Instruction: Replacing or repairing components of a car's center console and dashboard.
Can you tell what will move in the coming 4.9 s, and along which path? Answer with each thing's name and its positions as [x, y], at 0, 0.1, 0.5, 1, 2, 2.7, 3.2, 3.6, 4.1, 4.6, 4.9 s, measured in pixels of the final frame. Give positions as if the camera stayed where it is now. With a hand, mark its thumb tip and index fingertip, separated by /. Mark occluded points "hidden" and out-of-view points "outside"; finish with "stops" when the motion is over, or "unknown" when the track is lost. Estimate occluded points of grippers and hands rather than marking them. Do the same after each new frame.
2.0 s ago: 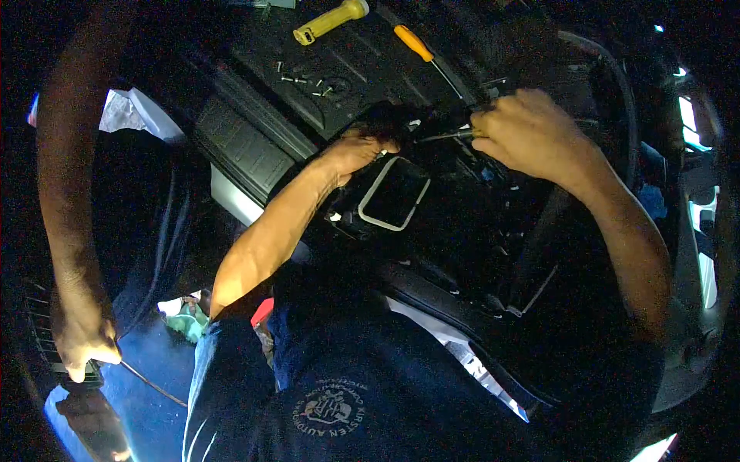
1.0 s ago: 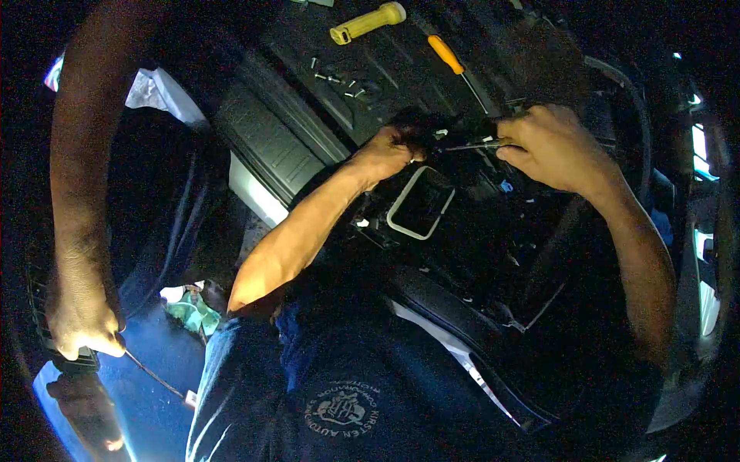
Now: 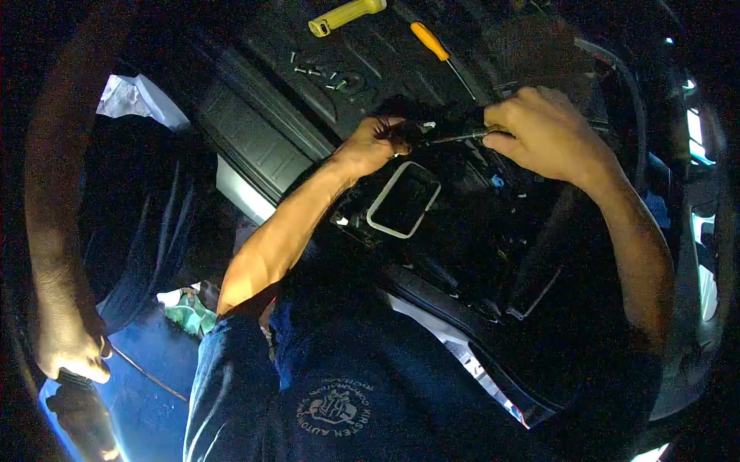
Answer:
wooden-handled screwdriver: [481, 133] [477, 133] [484, 139] [509, 207] [499, 234] [495, 230] [467, 221] [465, 232] [467, 239] [467, 266] [427, 303]
left hand: [410, 149]/[414, 132] [410, 150]/[414, 129] [418, 141]/[411, 126] [321, 76]/[310, 73] [296, 72]/[293, 57] [328, 72]/[314, 66] [292, 98]/[284, 90] [335, 83]/[326, 79] [345, 76]/[347, 70] [350, 83]/[344, 92] [346, 244]/[354, 251]
right hand: [496, 139]/[502, 123] [495, 138]/[502, 122] [497, 145]/[506, 134] [515, 224]/[521, 217] [500, 247]/[501, 237] [496, 248]/[477, 233] [444, 246]/[444, 229] [453, 257]/[448, 234] [457, 267]/[456, 243] [464, 288]/[470, 266] [434, 328]/[439, 300]

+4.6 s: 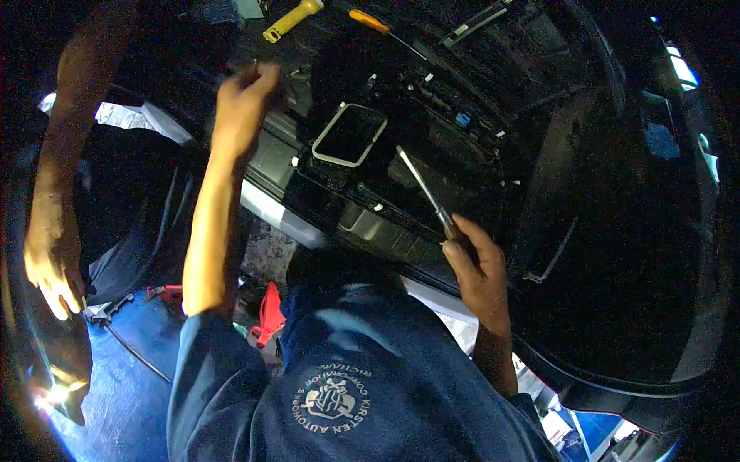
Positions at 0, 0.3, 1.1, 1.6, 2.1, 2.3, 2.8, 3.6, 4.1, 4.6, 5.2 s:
wooden-handled screwdriver: [445, 221] [395, 261] [397, 254] [391, 230] [370, 209] [365, 204] [353, 189] [336, 173] [344, 171] [344, 165] [344, 162]
small silver screw: hidden [318, 211] [328, 210] [344, 196] [338, 183] [338, 179] [333, 176] [301, 189] [308, 187] stops
left hand: [276, 65]/[281, 76] [300, 207]/[313, 215] [319, 204]/[328, 209] [334, 197]/[344, 195] [332, 196]/[339, 187] [332, 194]/[339, 183] [334, 196]/[339, 181] [352, 185]/[345, 175] [349, 179]/[345, 166] stops
right hand: [446, 246]/[452, 221] [407, 290]/[409, 257] [408, 275]/[408, 250] [425, 252]/[424, 230] [406, 227]/[396, 205] [397, 223]/[392, 200] [394, 200]/[379, 178] [369, 168]/[371, 151] [365, 163]/[378, 147] [374, 156]/[375, 142] [375, 151]/[375, 138]

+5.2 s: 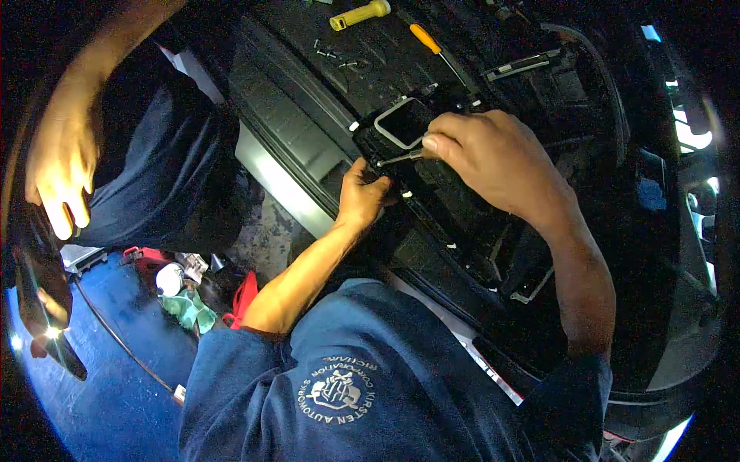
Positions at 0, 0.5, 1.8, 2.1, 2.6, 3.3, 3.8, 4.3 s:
wooden-handled screwdriver: [417, 154] [415, 155] [429, 157] [421, 154] [423, 165] [414, 154] [420, 159] [436, 161]
small silver screw: [380, 164] [378, 165] [376, 166] [372, 165] [366, 166] [363, 167] [369, 168] [378, 163]
left hand: [389, 178]/[385, 160] [390, 179]/[385, 168] [395, 183]/[388, 150] [398, 181]/[392, 149] [395, 182]/[390, 146] [392, 181]/[388, 149] [394, 184]/[386, 149] [386, 188]/[380, 154]
right hand: [449, 151]/[450, 141] [439, 156]/[448, 142] [457, 162]/[464, 148] [441, 160]/[452, 147] [452, 178]/[450, 160] [431, 157]/[438, 146] [436, 162]/[445, 150] [454, 170]/[466, 159]

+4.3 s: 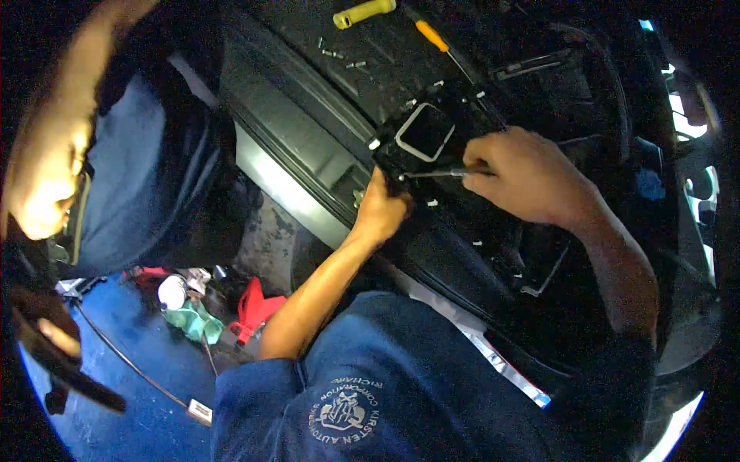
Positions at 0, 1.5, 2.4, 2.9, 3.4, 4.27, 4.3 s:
wooden-handled screwdriver: [458, 172] [488, 174] [441, 149] [441, 149] [444, 152] [439, 159] [440, 160]
left hand: [399, 194]/[390, 159] [346, 73]/[338, 71] [363, 80]/[361, 72] [367, 83]/[369, 75] [370, 90]/[372, 75] [364, 95]/[368, 80] [363, 94]/[368, 80]
right hand: [477, 181]/[486, 169] [498, 190]/[499, 177] [449, 172]/[453, 151] [446, 173]/[450, 153] [449, 173]/[453, 154] [452, 174]/[446, 162] [453, 173]/[444, 163]

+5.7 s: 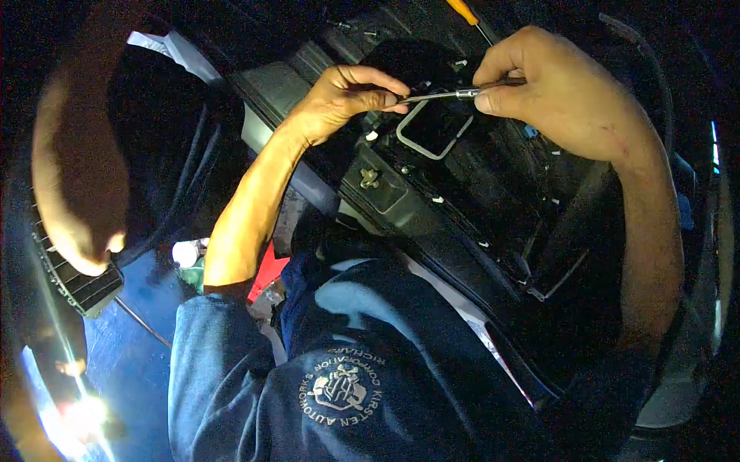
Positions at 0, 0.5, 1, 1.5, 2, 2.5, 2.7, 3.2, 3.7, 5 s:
wooden-handled screwdriver: [467, 94] [457, 102] [437, 105] [461, 82] [479, 78] [494, 100] [489, 111] [490, 123] [497, 124] [487, 198]
small silver screw: [397, 103] [395, 117] [385, 127] hidden hidden hidden hidden hidden hidden hidden
left hand: [395, 99]/[404, 92] [392, 120]/[420, 95] [391, 119]/[417, 96] [392, 120]/[416, 90] [390, 116]/[401, 68] [394, 122]/[403, 74] [394, 125]/[403, 77] [383, 128]/[404, 85] [385, 121]/[402, 81] [350, 101]/[364, 57]
right hand: [486, 94]/[489, 85] [477, 101]/[501, 108] [470, 106]/[504, 123] [485, 88]/[506, 96] [488, 94]/[486, 86] [503, 116]/[500, 104] [498, 128]/[496, 112] [499, 144]/[498, 125] [505, 147]/[503, 130] [483, 204]/[492, 193]

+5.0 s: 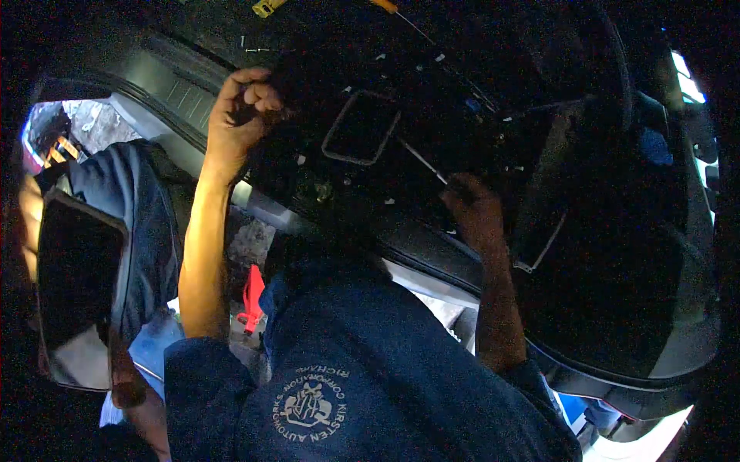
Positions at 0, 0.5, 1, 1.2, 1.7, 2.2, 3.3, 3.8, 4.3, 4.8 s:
wooden-handled screwdriver: [450, 185] [436, 178] [418, 171] [418, 171] [418, 171] [418, 171] [438, 173] [466, 150] [299, 137] [272, 135]
small silver screw: hidden [300, 144] [307, 134] [310, 130] [315, 123] [314, 130] stops
left hand: [270, 121]/[270, 72] [295, 152]/[281, 89] [324, 154]/[350, 92] [311, 145]/[323, 75] [324, 173]/[310, 142] [328, 171]/[317, 134] [307, 176]/[290, 126] [280, 138]/[291, 113] [302, 129]/[316, 117] [306, 133]/[318, 126]
right hand: [448, 192]/[456, 177] [340, 138]/[349, 116] [321, 134]/[331, 143] [324, 123]/[339, 129] [320, 123]/[322, 115] [321, 127]/[322, 120] [451, 183]/[451, 175] [496, 160]/[502, 135] [423, 131]/[406, 91] [388, 120]/[371, 86]

